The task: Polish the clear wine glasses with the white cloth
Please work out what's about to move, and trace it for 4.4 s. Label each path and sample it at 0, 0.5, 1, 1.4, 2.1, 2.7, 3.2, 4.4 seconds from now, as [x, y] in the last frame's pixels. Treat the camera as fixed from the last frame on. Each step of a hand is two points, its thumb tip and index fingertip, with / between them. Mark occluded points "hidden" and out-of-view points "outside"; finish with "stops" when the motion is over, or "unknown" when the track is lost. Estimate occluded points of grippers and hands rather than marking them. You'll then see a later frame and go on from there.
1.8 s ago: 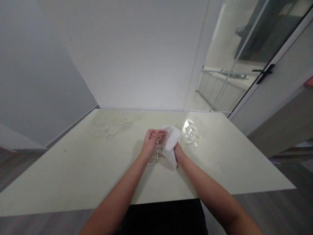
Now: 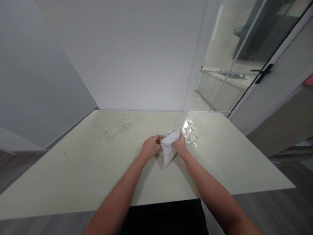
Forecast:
white cloth: [169, 146] [168, 147] [169, 147] [169, 146] [169, 148] [166, 153] [171, 150] [170, 148]
clear wine glass: [162, 141] [161, 143] [164, 143] [164, 143] [166, 142] [161, 140] [168, 139] [168, 135]
left hand: [162, 145]/[165, 141] [162, 145]/[162, 147] [160, 147]/[163, 145] [161, 148]/[163, 147] [164, 146]/[166, 141] [154, 133]/[154, 140] [167, 145]/[167, 139] [166, 139]/[167, 144]
right hand: [172, 140]/[173, 134] [172, 140]/[172, 135] [173, 140]/[173, 136] [173, 139]/[173, 136] [173, 137]/[171, 138] [166, 149]/[167, 138] [175, 140]/[175, 134] [171, 141]/[174, 133]

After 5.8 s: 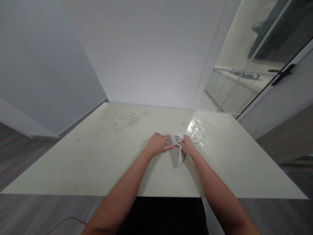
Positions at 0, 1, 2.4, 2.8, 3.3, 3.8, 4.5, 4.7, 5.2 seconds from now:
white cloth: [178, 150] [178, 149] [177, 149] [176, 147] [171, 148] [172, 154] [170, 157] [174, 158] [170, 157]
clear wine glass: [171, 140] [169, 142] [169, 144] [169, 145] [165, 132] stops
left hand: [174, 147]/[169, 138] [175, 144]/[170, 141] [177, 147]/[172, 143] [175, 145]/[170, 147] [166, 131]/[166, 128] [167, 134]/[173, 132] [167, 131]/[166, 129] [167, 133]/[169, 128] [168, 131]/[164, 128]
right hand: [177, 142]/[175, 143] [175, 144]/[175, 145] [175, 143]/[176, 146] [175, 147]/[177, 148] [170, 147]/[169, 134] [170, 145]/[169, 145] [169, 143]/[167, 141] [170, 144]/[168, 144] [170, 144]/[167, 140]

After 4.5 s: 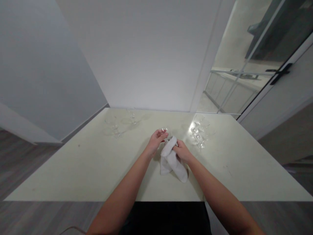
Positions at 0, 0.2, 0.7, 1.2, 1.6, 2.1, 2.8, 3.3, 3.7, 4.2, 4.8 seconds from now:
white cloth: [171, 160] [174, 160] [170, 160] [173, 160] [170, 159] [170, 159] [170, 158] [170, 159] [171, 156] stops
left hand: [167, 134]/[166, 131] [167, 135]/[169, 131] [168, 133]/[164, 131] [167, 136]/[168, 129] [169, 135]/[166, 129] [167, 134]/[165, 129] [167, 134]/[168, 131] [165, 133]/[168, 130] [169, 136]/[168, 130] [162, 133]/[159, 122] [166, 136]/[161, 123]
right hand: [169, 145]/[167, 143] [171, 147]/[168, 146] [171, 146]/[168, 143] [170, 147]/[168, 146] [170, 146]/[167, 144] [170, 147]/[166, 143] [170, 146]/[167, 144] [171, 146]/[167, 147] [171, 145]/[169, 147] [174, 141]/[171, 141] [175, 140]/[172, 142]

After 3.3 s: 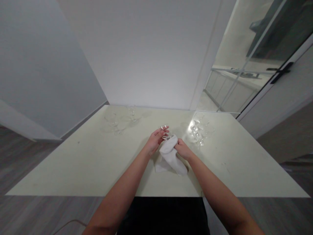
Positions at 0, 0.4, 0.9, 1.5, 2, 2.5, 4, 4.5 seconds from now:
white cloth: [170, 157] [171, 154] [171, 151] [172, 153] [172, 154] [170, 154] [169, 163] [171, 164]
clear wine glass: [165, 133] [165, 134] [161, 130] [163, 130] [164, 131] [162, 130] [172, 123] [186, 121]
left hand: [164, 131]/[168, 128] [168, 134]/[168, 128] [162, 131]/[159, 120] [166, 134]/[161, 121] [168, 136]/[164, 123] [164, 131]/[160, 122] [177, 122]/[170, 114] [190, 121]/[184, 113]
right hand: [170, 144]/[166, 145] [171, 143]/[169, 145] [174, 139]/[171, 139] [174, 138]/[172, 140] [172, 139]/[169, 140] [172, 138]/[169, 141] [164, 150]/[164, 153] [164, 150]/[165, 153]

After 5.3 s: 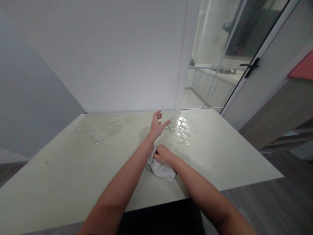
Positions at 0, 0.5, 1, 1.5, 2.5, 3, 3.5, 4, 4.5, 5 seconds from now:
white cloth: [160, 167] [160, 161] [163, 155] [166, 150] [160, 151] [162, 147] [162, 147] [162, 151] [161, 148] [160, 147]
clear wine glass: [89, 134] [89, 134] [98, 131] [156, 139] [158, 137] [156, 139] [155, 141] [153, 143] [153, 141] [157, 136]
left hand: [169, 122]/[160, 112] [107, 135]/[74, 138] [109, 134]/[99, 131] [158, 145]/[157, 137] [159, 149]/[155, 139] [160, 148]/[160, 141] [160, 151]/[158, 140] [154, 148]/[155, 145] [151, 145]/[153, 141] [150, 142]/[152, 140]
right hand: [153, 155]/[153, 157] [154, 147]/[152, 150] unknown

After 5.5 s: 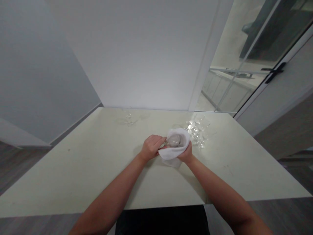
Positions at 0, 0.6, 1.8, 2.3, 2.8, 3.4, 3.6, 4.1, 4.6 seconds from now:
white cloth: [174, 149] [174, 149] [174, 148] [175, 148] [170, 152] [171, 153] [171, 153] [172, 156] [172, 157]
clear wine glass: [172, 141] [175, 137] [169, 141] [177, 134] [168, 137] [164, 135] [163, 134] [164, 136] [165, 136]
left hand: [167, 147]/[166, 141] [169, 141]/[171, 146] [164, 136]/[165, 151] [167, 136]/[168, 140] [169, 141]/[169, 132] [165, 137]/[163, 128] [162, 136]/[163, 128] [162, 139]/[164, 131] [163, 140]/[167, 131]
right hand: [170, 150]/[176, 140] [171, 143]/[174, 134] [178, 136]/[175, 135] [174, 139]/[177, 134] [168, 145]/[166, 137] [169, 146]/[166, 144] [169, 145]/[166, 143] [167, 148]/[163, 145] [169, 147]/[166, 146]

